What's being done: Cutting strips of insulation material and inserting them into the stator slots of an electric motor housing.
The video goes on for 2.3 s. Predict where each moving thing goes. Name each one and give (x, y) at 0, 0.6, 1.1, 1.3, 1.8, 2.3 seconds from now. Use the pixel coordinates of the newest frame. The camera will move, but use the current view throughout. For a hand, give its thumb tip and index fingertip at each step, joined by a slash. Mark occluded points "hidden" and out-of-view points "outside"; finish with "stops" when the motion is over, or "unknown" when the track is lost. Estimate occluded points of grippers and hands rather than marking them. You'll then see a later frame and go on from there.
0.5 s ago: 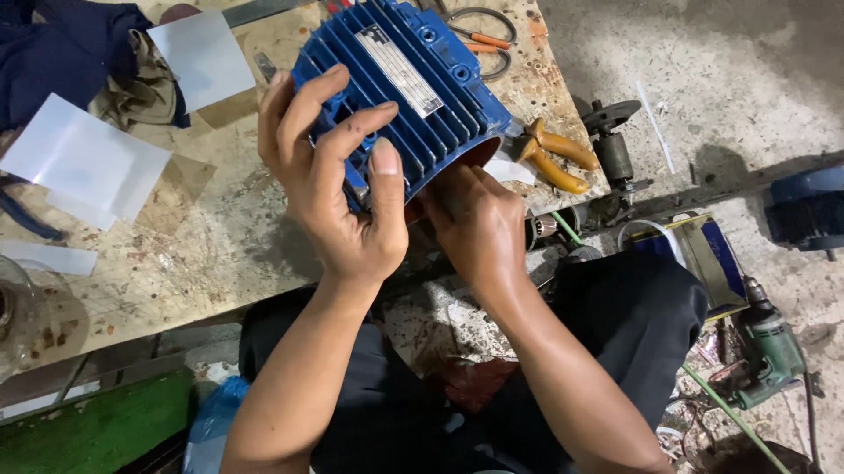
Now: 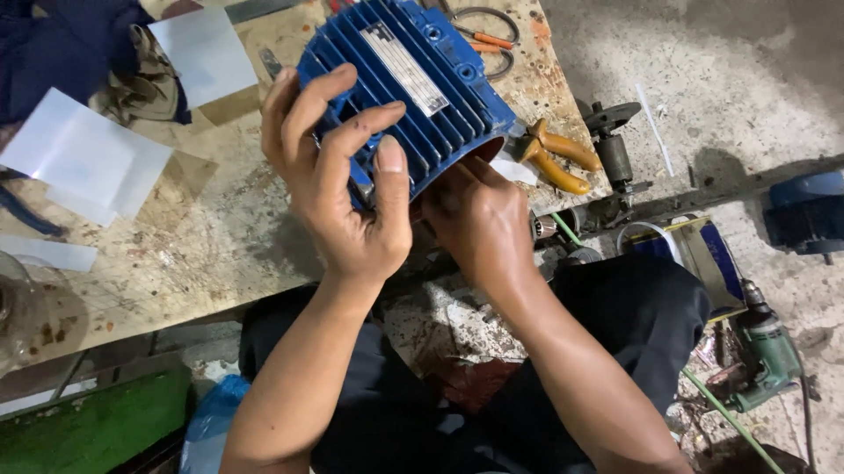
blue finned motor housing: (401, 100) (400, 95) (416, 97) (421, 98) stops
left hand: (388, 146)/(399, 112) (386, 143)/(403, 116) (398, 138)/(400, 127) (400, 141)/(404, 127) (400, 146)/(400, 135) (512, 262)/(539, 254)
right hand: (437, 191)/(436, 186) (439, 218)/(442, 174) (437, 181)/(455, 175) (441, 167)/(446, 165) (441, 156)/(450, 149) (539, 167)/(547, 119)

